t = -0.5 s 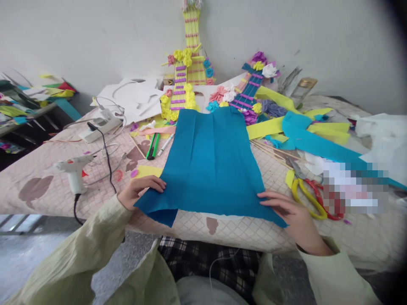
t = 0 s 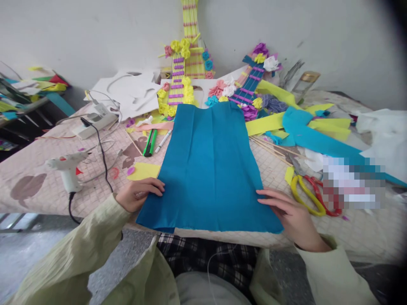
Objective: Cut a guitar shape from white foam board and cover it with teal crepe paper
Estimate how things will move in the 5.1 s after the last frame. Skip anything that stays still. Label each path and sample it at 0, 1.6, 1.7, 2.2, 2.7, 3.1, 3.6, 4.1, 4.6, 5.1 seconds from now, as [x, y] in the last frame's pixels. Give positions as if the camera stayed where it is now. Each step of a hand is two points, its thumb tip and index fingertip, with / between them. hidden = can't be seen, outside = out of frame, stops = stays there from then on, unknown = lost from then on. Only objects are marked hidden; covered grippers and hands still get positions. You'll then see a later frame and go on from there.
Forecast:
thin wooden stick: hidden [276, 142] [277, 148] [206, 166] [201, 180] [200, 194] [210, 201] [235, 214] [248, 198] [249, 188]
left hand: [152, 197]/[163, 198] [171, 209]/[184, 204] [180, 206]/[192, 201] [192, 156]/[204, 156] [196, 165]/[206, 158] [201, 173]/[209, 164] stops
right hand: [270, 204]/[259, 204] [283, 143]/[280, 150] [278, 148]/[275, 155] [214, 166]/[212, 169] [210, 180]/[205, 184] [212, 187]/[204, 194] [222, 197]/[217, 205] [252, 203]/[243, 213] [264, 194]/[255, 199] [261, 184]/[255, 189]

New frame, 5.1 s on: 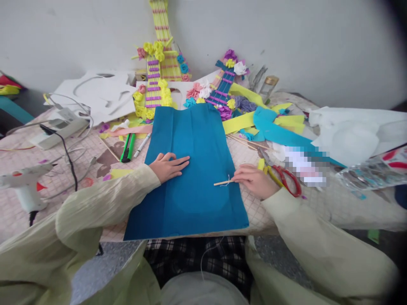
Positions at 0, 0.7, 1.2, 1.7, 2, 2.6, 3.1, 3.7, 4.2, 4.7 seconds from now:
thin wooden stick: [227, 182] [228, 179] [233, 175] [267, 167] [236, 192] [269, 170] [235, 186] [224, 183] stops
left hand: [182, 173]/[190, 163] [182, 172]/[189, 163] [182, 172]/[190, 163] [182, 171]/[190, 163] [186, 181]/[189, 163] [186, 182]/[189, 164] [186, 182]/[189, 164] [187, 182]/[190, 164] [199, 209]/[203, 182] [198, 215]/[204, 183]
right hand: [237, 177]/[232, 183] [239, 183]/[232, 182] [234, 181]/[230, 179] [259, 175]/[260, 174] [248, 195]/[244, 199] [260, 180]/[260, 179] [236, 186]/[232, 191] [221, 197]/[224, 191] [219, 200]/[224, 194] [219, 197]/[218, 187]

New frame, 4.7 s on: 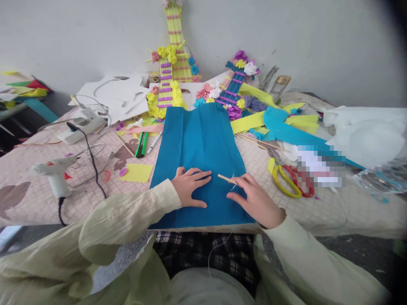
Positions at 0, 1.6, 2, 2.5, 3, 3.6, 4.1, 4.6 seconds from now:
thin wooden stick: [231, 180] [221, 203] [211, 203] [212, 202] [211, 201] [267, 172] [284, 168] [284, 168]
left hand: [208, 209]/[213, 179] [202, 203]/[206, 204] [212, 223]/[206, 202] [217, 222]/[208, 197] [207, 223]/[205, 200] [162, 198]/[162, 180] [190, 186]/[189, 167] [208, 170]/[205, 155]
right hand: [229, 192]/[228, 183] [299, 240]/[292, 224] [222, 223]/[216, 201] [219, 224]/[216, 198] [222, 222]/[217, 199] [265, 178]/[266, 173] [213, 193]/[212, 169] [211, 167]/[211, 152]

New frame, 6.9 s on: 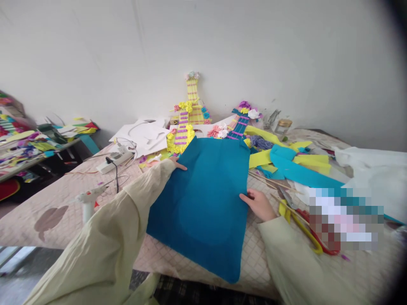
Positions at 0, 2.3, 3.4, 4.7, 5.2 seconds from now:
teal crepe paper sheet: [205, 203] [201, 201] [192, 195] [185, 206] [180, 216]
left hand: [185, 158]/[184, 154] [168, 164]/[172, 161] [194, 263]/[206, 240] [188, 260]/[196, 246] [169, 267]/[181, 260]
right hand: [240, 194]/[240, 197] [241, 194]/[241, 191] [240, 179]/[246, 173] [231, 164]/[231, 164] [232, 162]/[231, 163]

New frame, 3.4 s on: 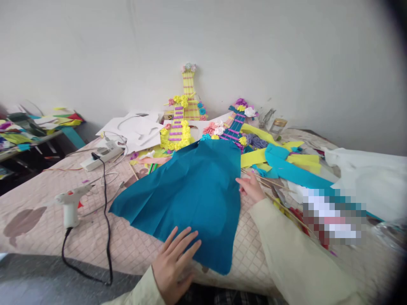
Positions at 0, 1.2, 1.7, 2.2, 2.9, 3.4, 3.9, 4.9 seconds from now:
teal crepe paper sheet: [188, 197] [182, 207] [179, 217] [205, 221] [193, 153] [185, 222] [187, 215] [210, 183]
white foam board guitar shape: hidden [222, 172] [218, 175] [286, 197] [283, 178] hidden hidden hidden
left hand: [189, 267]/[202, 243] [182, 265]/[191, 250] [162, 274]/[174, 264] [148, 234]/[146, 214] [161, 149]/[163, 126] [146, 209]/[153, 194] [147, 215]/[150, 194] [163, 175]/[160, 171]
right hand: [236, 178]/[242, 172] [227, 163]/[226, 163] [228, 161]/[227, 162] [281, 187]/[276, 180] [301, 198]/[302, 185] unknown

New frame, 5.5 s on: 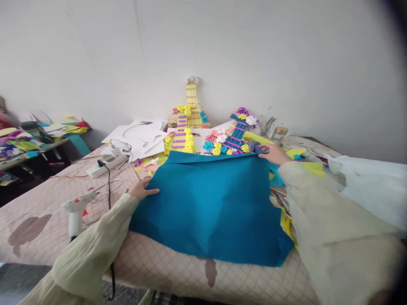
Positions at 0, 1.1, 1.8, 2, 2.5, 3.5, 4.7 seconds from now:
teal crepe paper sheet: [211, 206] [201, 202] [189, 185] [191, 182] [196, 180] [166, 171] [169, 177]
white foam board guitar shape: hidden [213, 219] [213, 219] [213, 219] [213, 219] [205, 206] [216, 243]
left hand: [161, 190]/[158, 182] [224, 259]/[234, 224] [176, 197]/[174, 199] [173, 194]/[172, 192] [163, 179]/[163, 173] [150, 194]/[144, 189] [184, 211]/[193, 199]
right hand: [257, 152]/[258, 147] [270, 212]/[264, 210] [231, 185]/[223, 183] [224, 203]/[220, 201] [213, 157]/[213, 156] [213, 201]/[214, 194] [242, 223]/[239, 224]

